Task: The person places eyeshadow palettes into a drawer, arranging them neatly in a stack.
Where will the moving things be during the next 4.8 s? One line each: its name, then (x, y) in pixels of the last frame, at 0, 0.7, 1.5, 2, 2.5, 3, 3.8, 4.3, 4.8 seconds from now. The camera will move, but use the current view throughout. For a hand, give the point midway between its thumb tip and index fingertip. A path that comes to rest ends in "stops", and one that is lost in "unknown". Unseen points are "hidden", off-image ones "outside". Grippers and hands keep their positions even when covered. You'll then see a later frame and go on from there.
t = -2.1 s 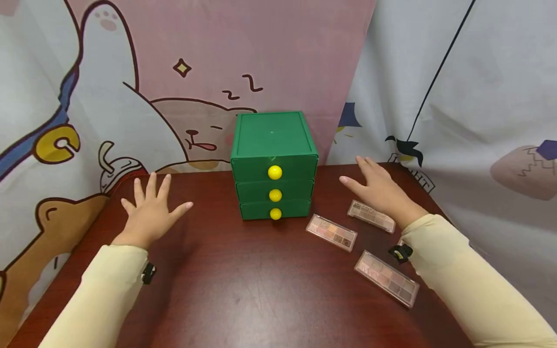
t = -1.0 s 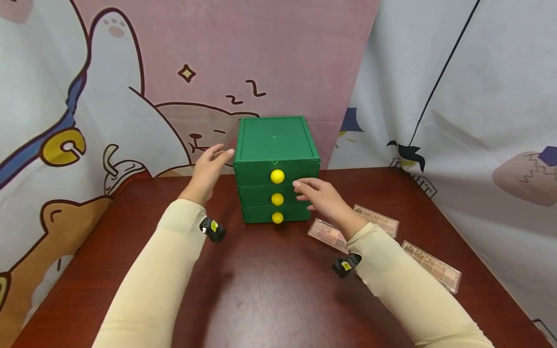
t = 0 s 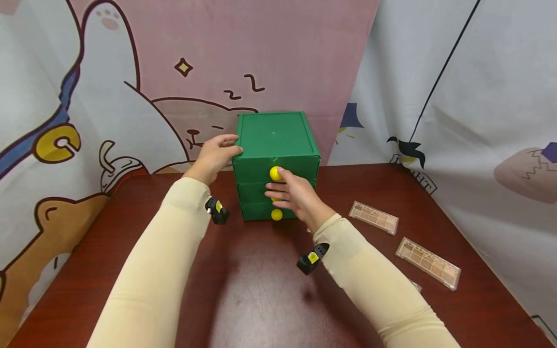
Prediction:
green drawer with yellow knob: (276, 170) (276, 173) (279, 182) (280, 187) (281, 195) (281, 199) stops
right hand: (281, 173) (282, 175) (286, 194) (286, 208) (285, 225) (286, 235) (352, 232) (408, 222) (424, 246)

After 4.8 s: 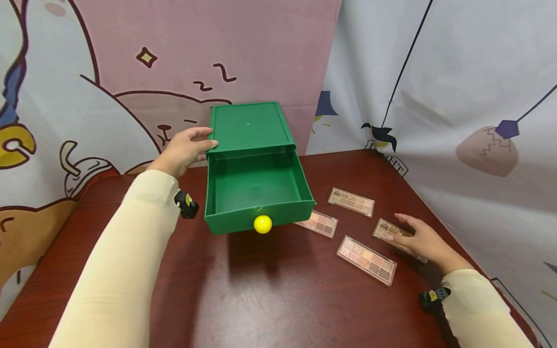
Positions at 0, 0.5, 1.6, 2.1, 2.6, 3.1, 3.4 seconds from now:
beige eyeshadow palette: (401, 241) (401, 240) (392, 213) (357, 166) (300, 141) (266, 150) (250, 158)
right hand: (397, 227) (410, 241) (402, 219) (369, 170) (318, 144) (284, 150) (269, 154)

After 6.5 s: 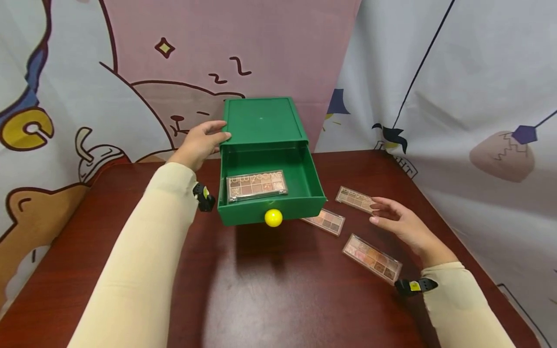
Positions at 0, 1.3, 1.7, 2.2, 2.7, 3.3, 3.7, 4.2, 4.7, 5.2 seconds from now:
pink eyeshadow palette: (372, 259) (372, 258) (372, 253) (372, 233) (361, 180) (318, 135) (282, 137) (263, 155) (254, 172) (256, 182)
right hand: (378, 209) (381, 264) (381, 259) (382, 238) (375, 185) (333, 136) (299, 135) (274, 152) (262, 168) (260, 159)

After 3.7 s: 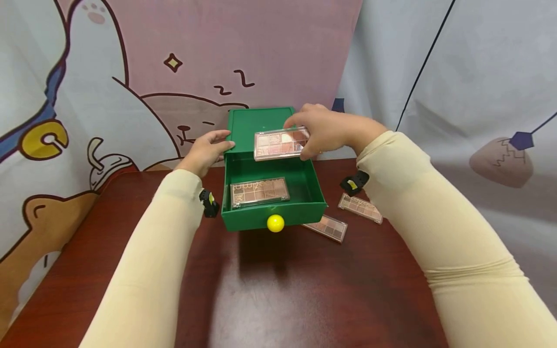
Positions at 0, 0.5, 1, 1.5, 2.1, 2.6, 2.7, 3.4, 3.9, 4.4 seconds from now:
pink eyeshadow palette: (284, 144) (265, 161) (256, 179) (258, 188) stops
right hand: (299, 142) (276, 159) (265, 174) (262, 166) (313, 120) (336, 169) (335, 178) (330, 217) (330, 227) (334, 226)

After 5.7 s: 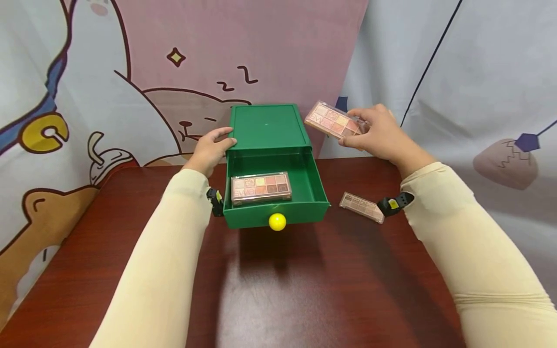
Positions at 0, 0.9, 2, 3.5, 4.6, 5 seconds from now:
pink eyeshadow palette: (335, 123) (268, 144) (260, 176) stops
right hand: (349, 129) (283, 143) (266, 166) (361, 178) (372, 208) (370, 205)

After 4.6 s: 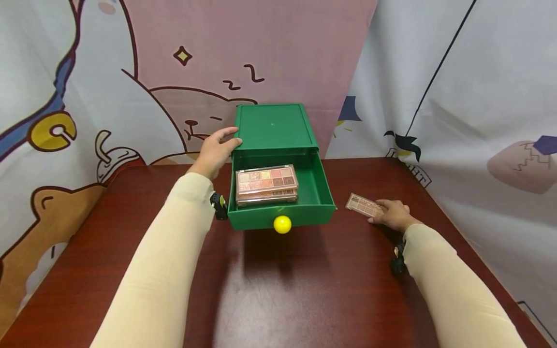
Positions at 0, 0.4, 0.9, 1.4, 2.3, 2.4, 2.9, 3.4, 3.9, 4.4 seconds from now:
beige eyeshadow palette: (369, 208) (368, 206) (368, 174) (358, 140) (297, 118) (290, 120) (268, 141) (266, 161) (265, 174) (267, 175)
right hand: (380, 211) (378, 208) (379, 180) (368, 146) (312, 124) (305, 125) (281, 143) (277, 161) (271, 160) (303, 126)

